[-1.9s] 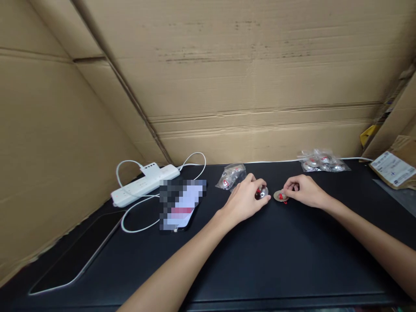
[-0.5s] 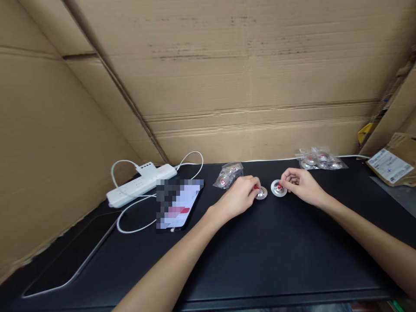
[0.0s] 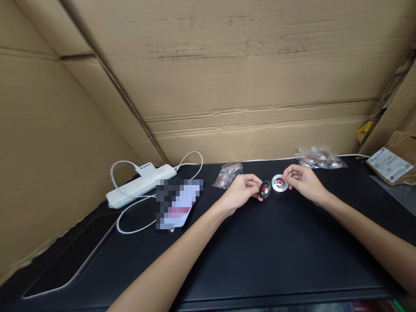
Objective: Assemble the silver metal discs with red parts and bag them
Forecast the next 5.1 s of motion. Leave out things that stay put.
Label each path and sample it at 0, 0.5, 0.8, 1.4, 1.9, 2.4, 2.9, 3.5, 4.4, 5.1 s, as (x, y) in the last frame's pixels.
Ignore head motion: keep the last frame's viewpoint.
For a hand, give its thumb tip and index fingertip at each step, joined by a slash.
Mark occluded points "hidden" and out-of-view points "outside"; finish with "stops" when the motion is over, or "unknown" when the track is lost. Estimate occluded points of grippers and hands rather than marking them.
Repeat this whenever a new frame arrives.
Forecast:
silver metal disc with red loop: (265, 190) (262, 198) stops
silver metal disc with red loop: (280, 183) (279, 186) (276, 186) (266, 181) (268, 181) (261, 179) (264, 183) (266, 183) (269, 182) (270, 180)
left hand: (265, 188)/(265, 188) (256, 187)/(264, 191) (259, 180)/(267, 182) (267, 182)/(267, 179) (272, 186)/(276, 184) (259, 181)/(263, 180) (263, 185)/(269, 186) (268, 187)/(273, 187) (271, 186)/(275, 183) (271, 182)/(274, 181)
right hand: (280, 177)/(284, 179) (279, 180)/(282, 182) (277, 179)/(280, 182) (278, 179)/(277, 178) (275, 187)/(269, 186) (276, 185)/(275, 185) (275, 187)/(268, 186) (275, 188)/(269, 189) (277, 190)/(268, 191) (275, 186)/(267, 187)

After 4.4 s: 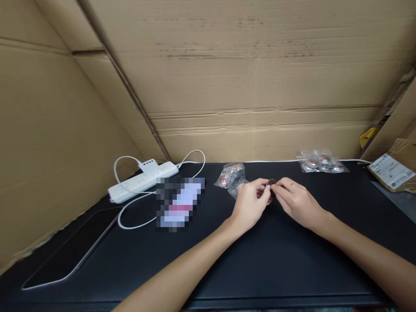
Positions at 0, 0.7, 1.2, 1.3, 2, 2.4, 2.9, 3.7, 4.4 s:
silver metal disc with red loop: (265, 200) (265, 200) (265, 200) (265, 200) (265, 200) (264, 199) (271, 195) (267, 188) (270, 184)
left hand: (273, 187)/(276, 185) (273, 184)/(276, 183) (271, 180)/(272, 181) (272, 182)/(273, 181) (272, 181)/(275, 180) (261, 189)/(258, 191) (267, 193)/(267, 196) (267, 182)/(269, 188) (271, 183)/(272, 182)
right hand: (279, 192)/(269, 192) (277, 188)/(268, 188) (276, 186)/(273, 186) (276, 186)/(273, 187) (276, 181)/(276, 181) (280, 180)/(283, 181) (280, 186)/(272, 182) (273, 194)/(263, 188) (274, 184)/(272, 188)

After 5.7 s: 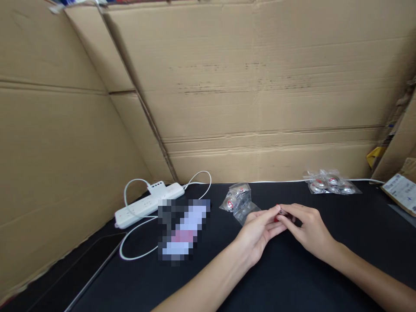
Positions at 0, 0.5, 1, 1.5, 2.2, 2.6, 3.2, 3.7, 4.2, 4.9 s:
silver metal disc with red loop: (282, 213) (286, 202) (284, 203) (284, 205) (281, 208) (287, 200) (287, 204) (284, 208) (284, 214) (279, 210)
silver metal disc with red loop: (283, 212) (286, 201) (284, 203) (284, 204) (281, 207) (287, 199) (287, 204) (284, 207) (284, 213) (279, 210)
small clear plastic bag: (246, 211) (252, 209) (264, 215) (266, 211) (270, 192) (275, 192) (277, 212) (281, 226) (287, 231) (285, 217)
left hand: (279, 207)/(283, 210) (252, 191)/(252, 191) (258, 204)/(254, 206) (265, 190)/(260, 204) (266, 189)/(265, 193) (278, 199)/(273, 194) (281, 205)/(281, 199) (288, 217)/(288, 208) (291, 225)/(286, 207) (289, 212)/(281, 197)
right hand: (281, 216)/(275, 209) (286, 203)/(282, 201) (284, 204)/(280, 203) (284, 207)/(280, 210) (281, 206)/(277, 209) (286, 200)/(281, 198) (286, 205)/(286, 204) (288, 208)/(283, 208) (285, 212)/(286, 211) (286, 209)/(281, 207)

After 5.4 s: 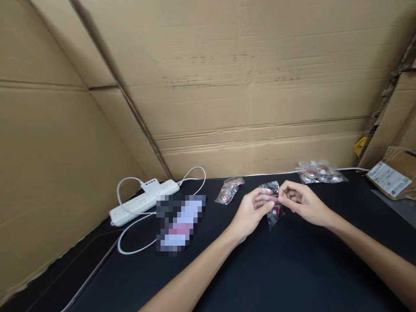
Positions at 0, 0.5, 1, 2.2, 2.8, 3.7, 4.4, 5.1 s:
silver metal disc with red loop: (274, 211) (274, 209) (276, 213) (272, 214) (277, 215) (275, 224) (271, 200) (296, 175)
silver metal disc with red loop: (274, 211) (274, 209) (276, 213) (272, 214) (277, 215) (275, 224) (271, 200) (296, 175)
small clear plastic bag: (272, 205) (274, 203) (274, 204) (271, 210) (275, 213) (274, 220) (268, 195) (295, 173)
left hand: (279, 203)/(276, 193) (276, 200)/(274, 194) (273, 197)/(272, 199) (266, 193)/(266, 197) (272, 198)/(272, 193) (273, 206)/(269, 216) (262, 189)/(264, 188) (257, 192)/(258, 195)
right hand: (278, 199)/(281, 201) (280, 190)/(286, 199) (278, 198)/(281, 206) (282, 197)/(273, 198) (275, 201)/(276, 204) (279, 206)/(276, 212) (279, 199)/(280, 202) (300, 174)/(304, 174)

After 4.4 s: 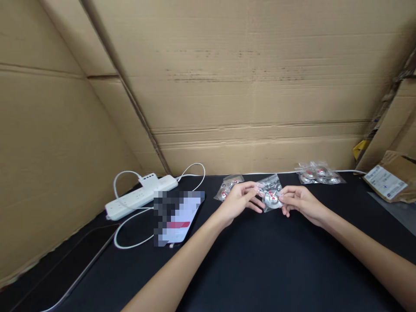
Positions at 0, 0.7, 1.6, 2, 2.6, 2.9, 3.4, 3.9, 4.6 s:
silver metal disc with red loop: (273, 198) (295, 176) stops
silver metal disc with red loop: (273, 198) (295, 176) stops
small clear plastic bag: (270, 193) (295, 173) stops
small clear plastic bag: (226, 189) (226, 189) (234, 189) (241, 191) (264, 196) (267, 189) (266, 187) (265, 191) (264, 192)
silver metal disc with red loop: hidden hidden hidden (241, 192) (259, 196) (257, 189) (257, 188) (264, 192) (272, 194)
silver metal disc with red loop: hidden hidden hidden (241, 192) (259, 196) (257, 189) (257, 188) (264, 192) (272, 194)
left hand: (263, 188)/(264, 187) (257, 191)/(257, 193) (239, 197)/(226, 188) (244, 198)/(240, 187) (273, 199)/(260, 193) (266, 192)/(262, 185) (261, 188)/(260, 181) (264, 189)/(260, 191) (266, 190)/(264, 191)
right hand: (279, 198)/(280, 201) (299, 174)/(303, 175) (285, 190)/(289, 197) (275, 197)/(279, 203) (271, 197)/(274, 198) (277, 186)/(282, 188) (273, 193)/(268, 187) (274, 192)/(269, 188) (273, 192)/(272, 192)

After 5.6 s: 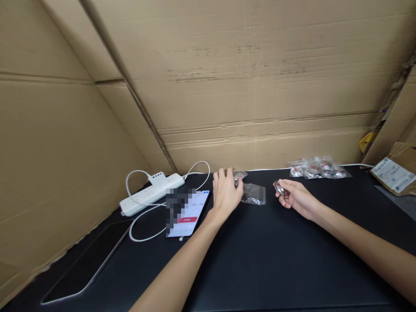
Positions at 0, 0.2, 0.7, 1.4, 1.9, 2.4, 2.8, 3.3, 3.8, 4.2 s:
silver metal disc with red loop: (280, 189) (278, 193) (267, 192) (263, 188) (263, 195) (263, 200) (268, 201) (268, 200) (265, 202) (265, 202)
left hand: (240, 178)/(238, 171) (267, 185)/(268, 188) (265, 191)/(265, 192) (262, 185)/(263, 186) (261, 192)/(261, 189) (260, 197)/(264, 196) (267, 199)/(269, 196) (271, 203)/(276, 206) (263, 200)/(263, 196) (263, 196)/(262, 194)
right hand: (278, 180)/(277, 188) (275, 182)/(275, 191) (282, 175)/(283, 185) (279, 181)/(278, 184) (279, 187)/(279, 188) (281, 195)/(280, 195) (270, 204)/(269, 205) (277, 201)/(277, 206) (279, 183)/(276, 186) (290, 183)/(294, 182)

